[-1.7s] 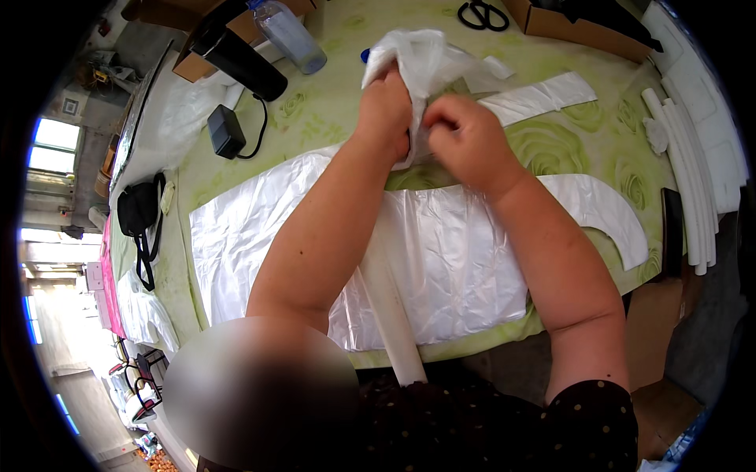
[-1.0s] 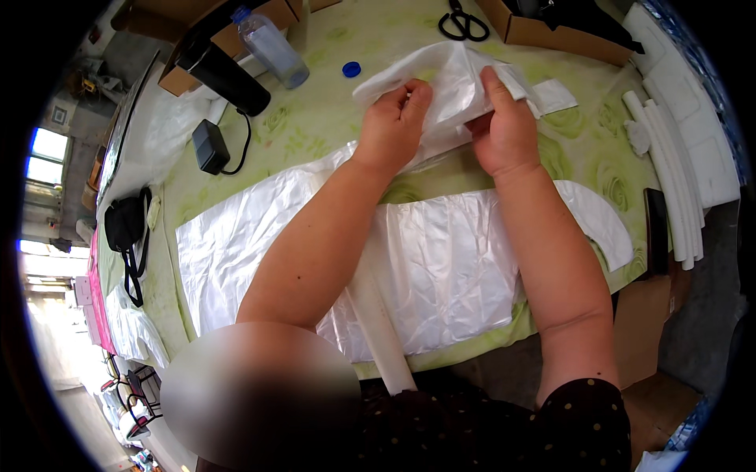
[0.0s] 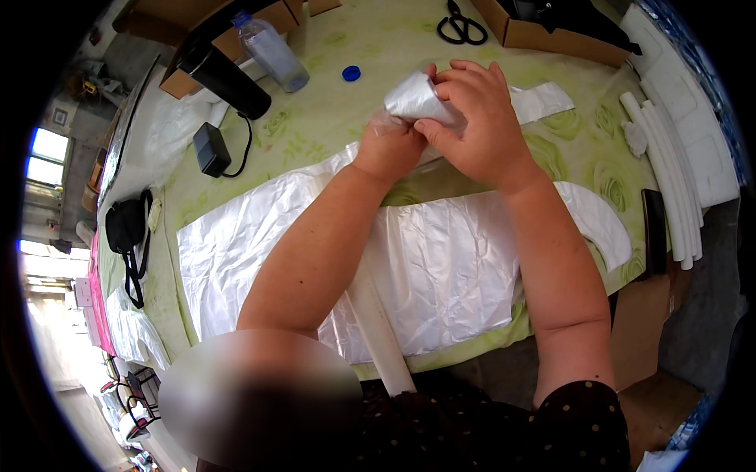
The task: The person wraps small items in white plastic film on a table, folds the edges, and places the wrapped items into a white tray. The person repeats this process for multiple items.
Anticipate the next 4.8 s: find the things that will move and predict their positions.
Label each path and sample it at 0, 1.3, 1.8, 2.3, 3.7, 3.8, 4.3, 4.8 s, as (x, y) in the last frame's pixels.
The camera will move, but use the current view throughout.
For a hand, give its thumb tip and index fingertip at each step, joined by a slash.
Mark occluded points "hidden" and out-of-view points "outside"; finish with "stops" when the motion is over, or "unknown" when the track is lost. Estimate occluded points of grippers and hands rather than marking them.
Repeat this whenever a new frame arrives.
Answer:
bunch of thin white plastic film: (419, 100) (460, 92) (453, 93) (444, 95) (432, 87) (426, 92) (425, 85) (433, 96)
left hand: (436, 109)/(433, 78) (425, 95)/(425, 101) (422, 92)/(424, 100) (420, 92)/(424, 102) (393, 85)/(410, 96) (388, 79)/(407, 91) (397, 83)/(412, 94) (389, 77)/(410, 87)
right hand: (429, 118)/(440, 95) (492, 63)/(489, 70) (449, 87)/(447, 94) (441, 97)/(443, 100) (421, 127)/(437, 106) (435, 119)/(447, 109) (429, 120)/(429, 106) (462, 88)/(468, 78)

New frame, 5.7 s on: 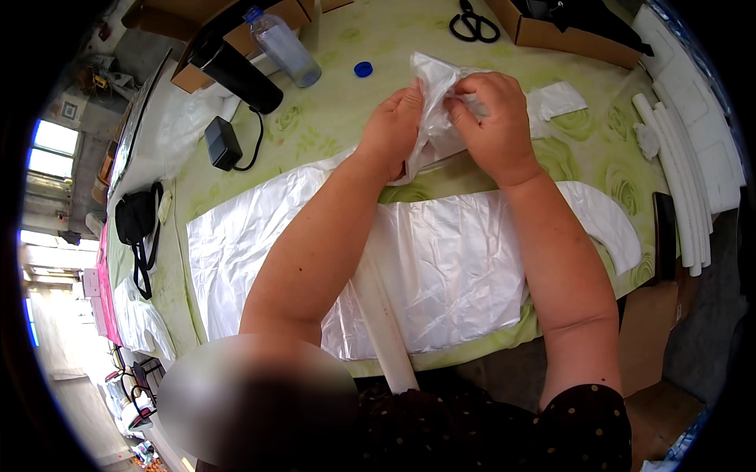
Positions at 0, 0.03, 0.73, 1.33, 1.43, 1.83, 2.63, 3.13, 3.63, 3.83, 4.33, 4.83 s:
bunch of thin white plastic film: (437, 94) (437, 95) (434, 97) (437, 95) (438, 94) (442, 100) (453, 102) (440, 90) (433, 95) (434, 91) (454, 100) (448, 84)
left hand: (415, 80)/(434, 93) (414, 79)/(433, 92) (414, 80)/(424, 84) (423, 83)/(432, 90) (420, 81)/(429, 88) (429, 86)/(436, 95) (426, 86)/(433, 96) (417, 79)/(428, 85) (407, 76)/(419, 82) (409, 75)/(421, 81) (428, 83)/(430, 85) (394, 67)/(407, 72)
right hand: (455, 100)/(461, 90) (456, 101)/(462, 92) (457, 111)/(444, 87) (455, 118)/(463, 118) (459, 116)/(467, 116) (452, 100)/(458, 97) (487, 72)/(475, 102) (443, 108)/(456, 100) (443, 114)/(451, 107) (447, 110)/(456, 104) (479, 80)/(478, 90) (411, 126)/(423, 136)

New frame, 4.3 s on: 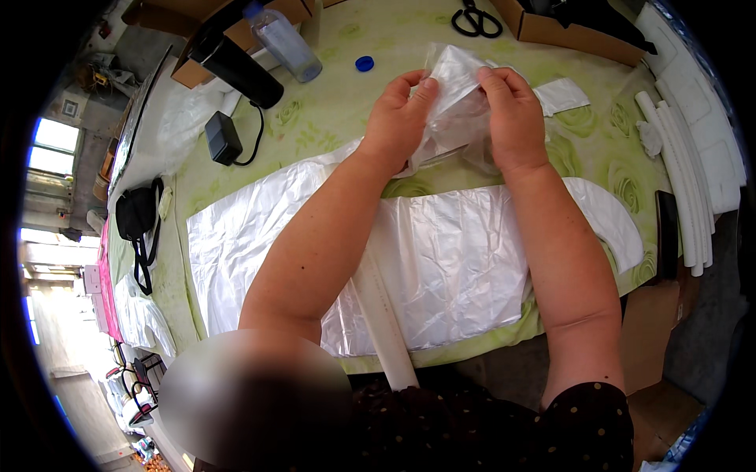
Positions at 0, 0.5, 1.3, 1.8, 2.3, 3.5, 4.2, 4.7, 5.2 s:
bunch of thin white plastic film: (455, 94) (448, 78) (446, 53) (459, 80) (470, 80) (475, 90) (475, 86) (477, 81) (478, 79)
left hand: (428, 78)/(431, 80) (394, 62)/(407, 67) (372, 59)/(386, 56) (423, 81)/(423, 58) (429, 93)/(418, 71) (429, 104)/(418, 95) (439, 108)/(417, 82) stops
right hand: (480, 75)/(479, 84) (412, 121)/(424, 131) (469, 73)/(466, 77) (425, 98)/(419, 116) (502, 65)/(491, 77) (509, 64)/(499, 72) (510, 63)/(497, 78) stops

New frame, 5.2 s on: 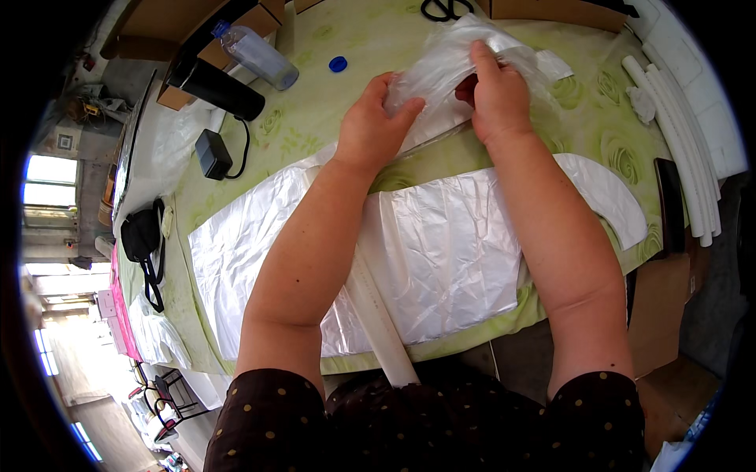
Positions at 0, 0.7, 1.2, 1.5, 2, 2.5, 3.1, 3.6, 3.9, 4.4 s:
left hand: (415, 102)/(391, 81) (410, 97)/(386, 75) (403, 94)/(387, 71) (403, 94)/(386, 72) (405, 99)/(387, 72) (400, 95)/(388, 72) (397, 95)/(390, 69) (409, 101)/(410, 84) (415, 106)/(414, 91) (409, 97)/(404, 91)
right hand: (476, 41)/(465, 63) (422, 87)/(437, 60) (429, 94)/(423, 80) (420, 99)/(421, 72) (421, 101)/(425, 78) (423, 100)/(425, 83) (427, 81)/(435, 68) (422, 88)/(418, 72) (474, 49)/(461, 52) (427, 87)/(423, 60)

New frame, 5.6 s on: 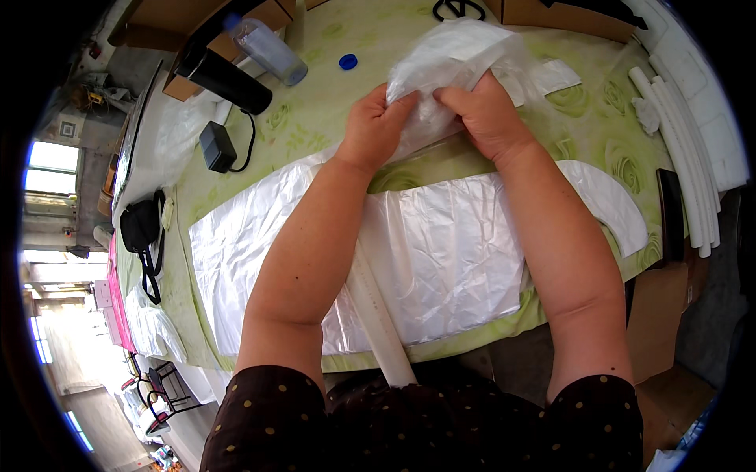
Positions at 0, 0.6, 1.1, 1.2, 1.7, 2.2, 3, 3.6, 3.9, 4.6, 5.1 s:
left hand: (415, 95)/(417, 92) (408, 92)/(413, 91) (414, 93)/(415, 95) (405, 88)/(408, 91) (424, 100)/(416, 98) (416, 92)/(413, 92) (398, 85)/(409, 89) (408, 91)/(412, 93) (418, 94)/(417, 96) (414, 91)/(414, 94) (407, 86)/(411, 90)
right hand: (441, 83)/(435, 62) (426, 96)/(421, 72) (475, 54)/(458, 53) (445, 73)/(438, 60) (451, 68)/(449, 59) (424, 98)/(423, 67) (433, 85)/(437, 68) (426, 90)/(436, 67) (433, 74)/(441, 61) (428, 90)/(435, 64) (430, 89)/(435, 68)

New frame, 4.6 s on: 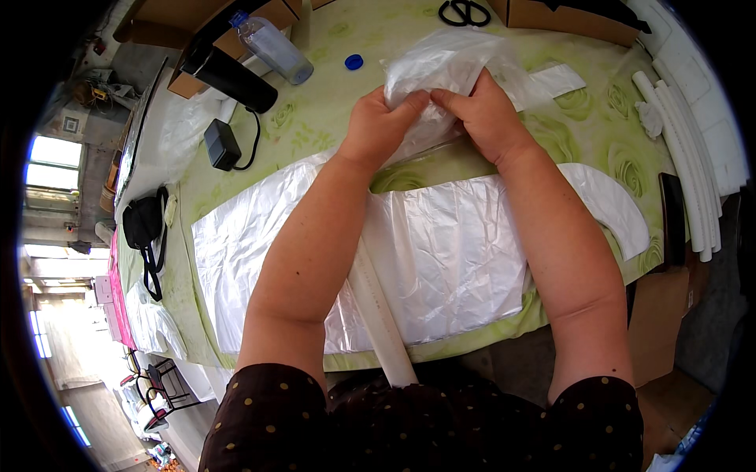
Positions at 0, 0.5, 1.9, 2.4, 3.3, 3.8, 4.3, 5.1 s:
left hand: (420, 92)/(419, 95) (414, 87)/(417, 91) (420, 103)/(426, 112) (412, 90)/(410, 87) (408, 85)/(412, 88) (414, 88)/(415, 89) stops
right hand: (434, 91)/(441, 65) (436, 90)/(441, 69) (442, 89)/(452, 71) (472, 66)/(470, 65) (468, 58)/(456, 56) (430, 101)/(433, 72) stops

